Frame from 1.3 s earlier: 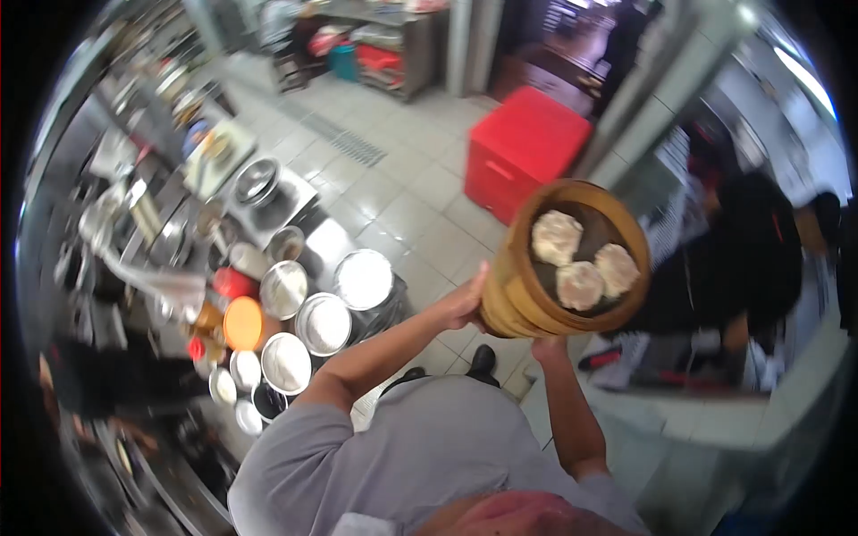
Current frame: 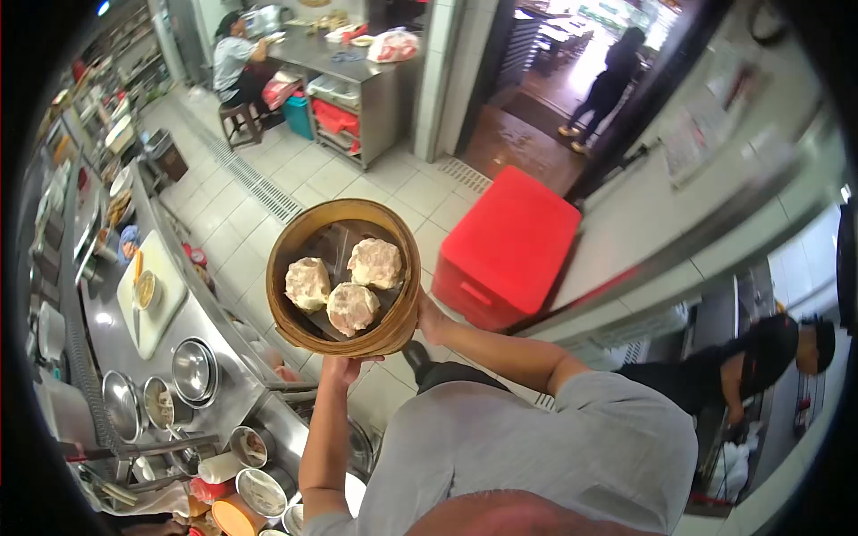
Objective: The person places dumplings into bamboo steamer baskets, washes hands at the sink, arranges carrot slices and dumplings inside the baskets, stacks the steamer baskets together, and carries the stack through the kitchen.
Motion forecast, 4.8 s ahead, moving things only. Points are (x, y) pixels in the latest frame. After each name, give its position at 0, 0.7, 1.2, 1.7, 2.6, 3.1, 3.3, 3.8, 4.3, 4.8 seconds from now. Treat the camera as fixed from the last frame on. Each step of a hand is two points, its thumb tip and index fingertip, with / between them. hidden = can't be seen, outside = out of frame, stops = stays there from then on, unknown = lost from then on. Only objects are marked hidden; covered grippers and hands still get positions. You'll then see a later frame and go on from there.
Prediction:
stack of bamboo steamer baskets with dumplings: (346, 284) (231, 155) (217, 101) (190, 86) (156, 80) (155, 71) (157, 66) (156, 61) (151, 59) (142, 63)
left hand: (342, 319)/(364, 316) (237, 194)/(258, 200) (218, 144)/(230, 146) (188, 116)/(197, 118) (156, 101)/(162, 101) (153, 92)/(158, 93) (154, 85)/(159, 86) (154, 75)/(159, 76) (148, 71)/(153, 73) (137, 72)/(143, 75)
right hand: (409, 267)/(385, 281) (278, 140)/(270, 164) (253, 112)/(250, 126) (213, 92)/(211, 106) (173, 81)/(171, 90) (167, 74)/(166, 82) (168, 69)/(166, 78) (166, 62)/(165, 70) (158, 61)/(157, 68) (148, 64)/(147, 70)

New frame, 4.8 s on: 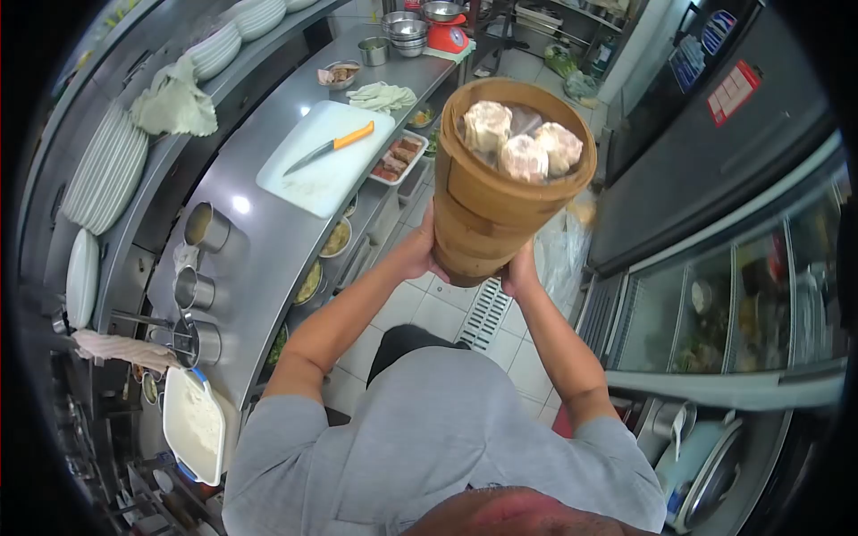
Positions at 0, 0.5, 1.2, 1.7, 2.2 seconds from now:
stack of bamboo steamer baskets with dumplings: (501, 184) (465, 49) (400, 15) (397, 17) outside
left hand: (426, 204)/(458, 222) (417, 67)/(443, 90) (386, 43)/(399, 58) (380, 45)/(392, 59) (415, 83)/(417, 94)
right hand: (523, 220)/(497, 217) (490, 68)/(471, 83) (430, 21)/(413, 36) (425, 30)/(413, 46) (425, 61)/(433, 67)

